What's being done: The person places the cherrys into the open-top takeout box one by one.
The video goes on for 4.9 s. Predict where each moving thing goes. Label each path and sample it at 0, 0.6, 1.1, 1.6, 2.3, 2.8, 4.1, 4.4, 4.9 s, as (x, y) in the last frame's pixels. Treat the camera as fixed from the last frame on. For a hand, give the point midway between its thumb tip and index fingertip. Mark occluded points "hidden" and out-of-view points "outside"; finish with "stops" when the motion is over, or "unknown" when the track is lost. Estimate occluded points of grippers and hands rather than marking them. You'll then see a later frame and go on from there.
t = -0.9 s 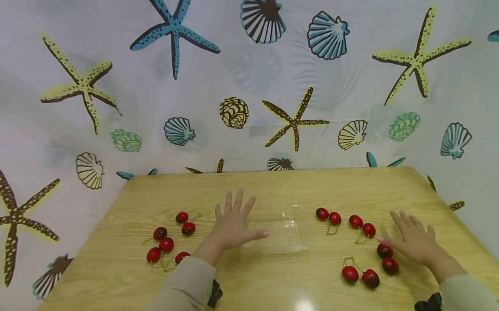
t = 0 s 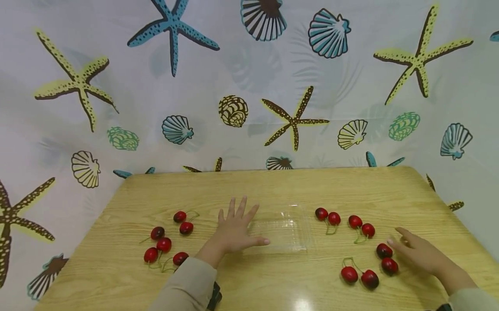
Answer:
pair of red cherries: (387, 258) (387, 258) (387, 258) (388, 259) (390, 260) (384, 250) (348, 232) (340, 229) (323, 227)
right hand: (365, 225) (370, 226) (369, 233) (370, 236) (371, 235) (367, 226) (335, 210) (327, 207) (311, 204)

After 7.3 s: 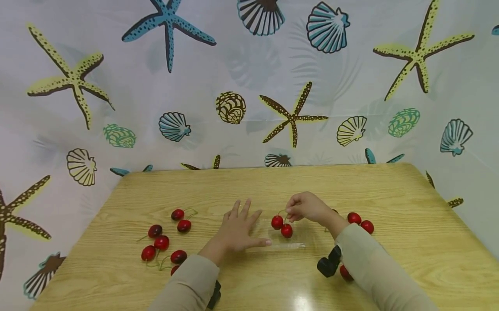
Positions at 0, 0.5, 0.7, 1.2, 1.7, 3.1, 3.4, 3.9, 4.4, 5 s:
pair of red cherries: (282, 226) (281, 233) (282, 234) stops
right hand: (270, 205) (267, 210) (265, 211) (264, 212) (265, 210) (295, 209) (301, 213) (311, 219) (319, 225) (325, 235)

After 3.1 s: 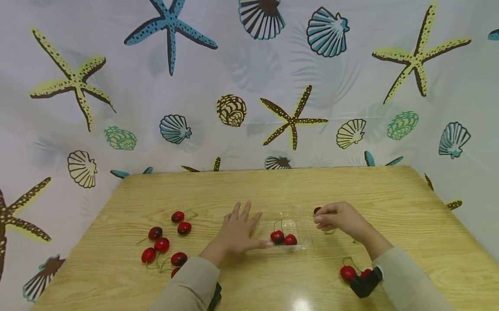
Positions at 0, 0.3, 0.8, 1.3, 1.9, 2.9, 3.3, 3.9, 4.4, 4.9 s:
pair of red cherries: (356, 274) (356, 274) (356, 274) (356, 274) (356, 274) (362, 276) (360, 278) (358, 279) (349, 271) (334, 256)
right hand: (296, 211) (301, 215) (311, 221) (320, 227) (325, 237) (325, 240) (322, 243) (321, 245) (318, 239) (309, 226)

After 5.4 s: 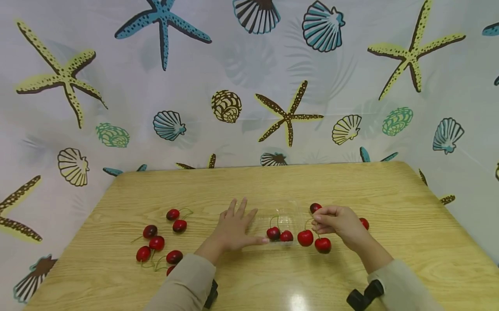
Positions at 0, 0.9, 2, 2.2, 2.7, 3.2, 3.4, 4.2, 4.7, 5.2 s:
pair of red cherries: (314, 241) (292, 224) (284, 220) (282, 221) stops
right hand: (294, 211) (277, 196) (268, 195) (267, 196) (264, 196) (262, 199) (262, 199) (263, 200) (269, 197) (276, 198)

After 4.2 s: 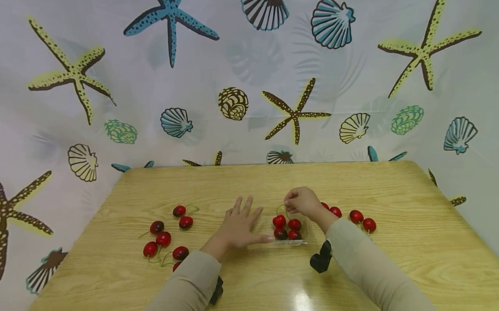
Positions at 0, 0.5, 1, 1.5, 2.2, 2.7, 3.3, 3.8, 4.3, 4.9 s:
right hand: (269, 198) (275, 196) (282, 196) (296, 203) (312, 210) (323, 216) (332, 225) (339, 229) stops

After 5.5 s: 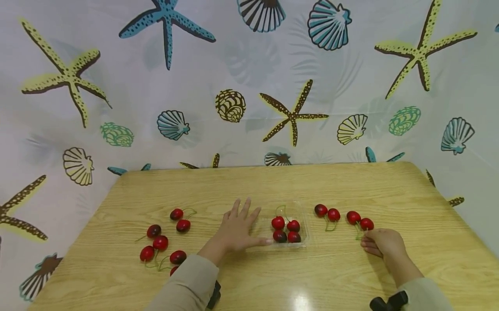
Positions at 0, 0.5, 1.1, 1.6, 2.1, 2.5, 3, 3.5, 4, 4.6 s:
pair of red cherries: (360, 221) (362, 217) (360, 216) (354, 213) (343, 210) (331, 208) (316, 206) (298, 207) (287, 209) (282, 209)
right hand: (339, 226) (342, 220) (341, 215) (338, 211) (328, 210) (318, 209) (306, 206) (290, 207) (281, 207) (278, 206)

